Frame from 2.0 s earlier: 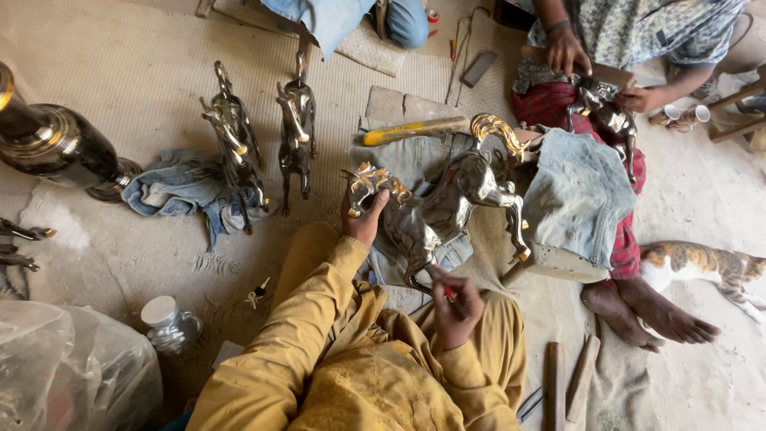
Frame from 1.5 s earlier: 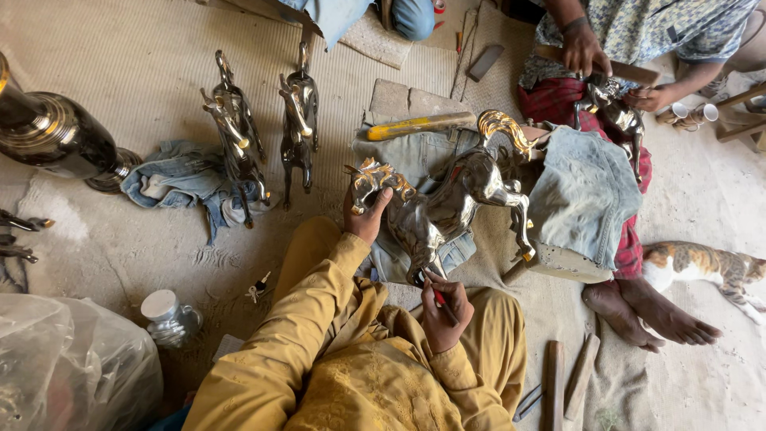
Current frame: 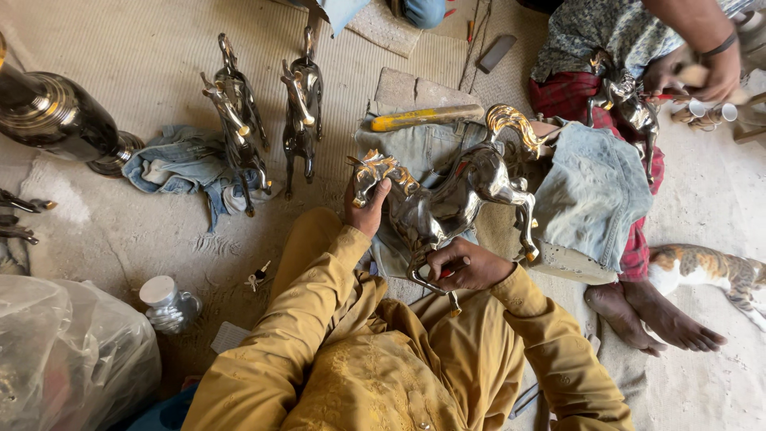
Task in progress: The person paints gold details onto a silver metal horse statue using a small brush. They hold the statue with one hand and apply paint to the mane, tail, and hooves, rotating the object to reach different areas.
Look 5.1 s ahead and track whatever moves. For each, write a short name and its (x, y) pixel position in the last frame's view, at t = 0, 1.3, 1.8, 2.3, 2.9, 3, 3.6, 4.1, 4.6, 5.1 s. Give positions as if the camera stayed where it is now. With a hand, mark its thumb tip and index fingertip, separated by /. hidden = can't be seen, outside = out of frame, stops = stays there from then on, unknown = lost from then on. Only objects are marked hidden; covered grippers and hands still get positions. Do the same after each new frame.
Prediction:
small red-handled brush tool: (448, 272) (446, 292) (443, 294) (444, 277) (445, 275) (445, 277) (461, 285) (491, 275) (483, 299) (483, 301)
left hand: (392, 172)/(384, 156) (390, 176)/(384, 159) (392, 172)/(384, 156) (392, 172)/(384, 153) (393, 173)/(384, 150) (392, 173)/(383, 151) (393, 172)/(385, 152) (394, 171)/(385, 153) (373, 210)/(352, 175) (509, 140)/(516, 85)
right hand: (437, 286)/(442, 278) (432, 277)/(437, 282) (424, 283)/(430, 285) (429, 288)/(430, 282) (431, 288)/(436, 282) (432, 289)/(437, 283) (445, 296)/(449, 295) (471, 274)/(467, 272) (466, 276)/(470, 284) (466, 276)/(469, 284)

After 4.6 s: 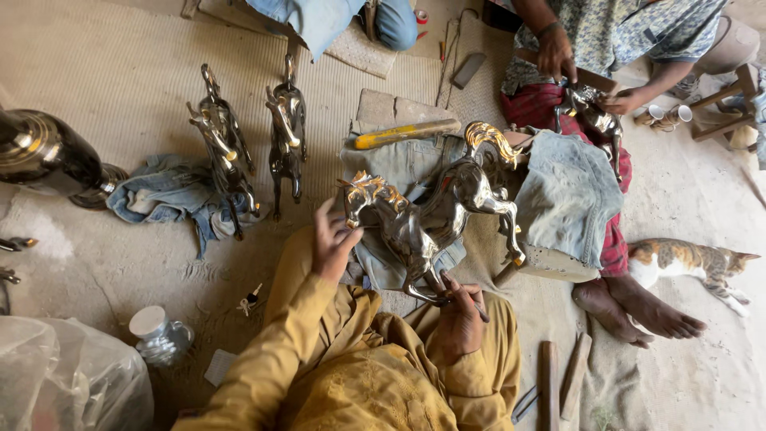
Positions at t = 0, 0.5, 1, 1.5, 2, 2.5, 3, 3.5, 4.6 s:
silver horse statue with gold mane and tail: (439, 215) (442, 210) (443, 207) (413, 217) (393, 237) (388, 241) stops
small red-handled brush tool: (478, 305) (477, 308) (463, 307) (525, 197) (490, 204) (538, 295) hidden hidden (447, 243)
left hand: (363, 226)/(340, 193) (488, 151)/(489, 99) (479, 131)/(468, 103) (322, 183)/(319, 189) (318, 240)/(319, 242) (267, 295)/(264, 276) (272, 322)/(267, 291) (269, 323)/(265, 291) (268, 329)/(265, 299)
right hand: (459, 284)/(464, 291) (459, 284)/(462, 291) (442, 294)/(446, 297) (495, 188)/(503, 191) (469, 190)/(475, 193) (528, 271)/(533, 275) (517, 393)/(523, 401) (488, 393)/(494, 395) (424, 254)/(432, 250)

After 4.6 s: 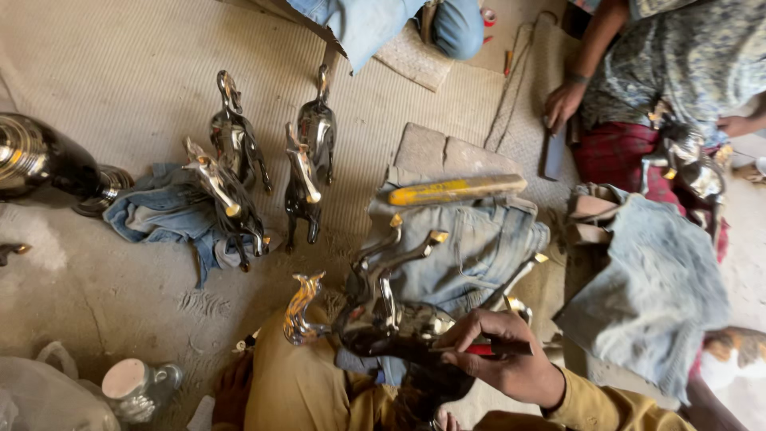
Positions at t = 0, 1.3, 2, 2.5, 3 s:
silver horse statue with gold mane and tail: (405, 332) (405, 332) (413, 320) (414, 321) (419, 305)
small red-handled brush tool: (482, 350) outside (542, 332) (524, 340) (622, 388)
left hand: (265, 368)/(266, 334) (264, 354)/(263, 326) (378, 334)/(384, 266) (382, 344)/(372, 273) (391, 328)/(370, 256)
right hand: (451, 357)/(462, 353) (621, 425)/outside (511, 316)/(515, 321) (492, 328)/(504, 333) (588, 391)/(608, 383)

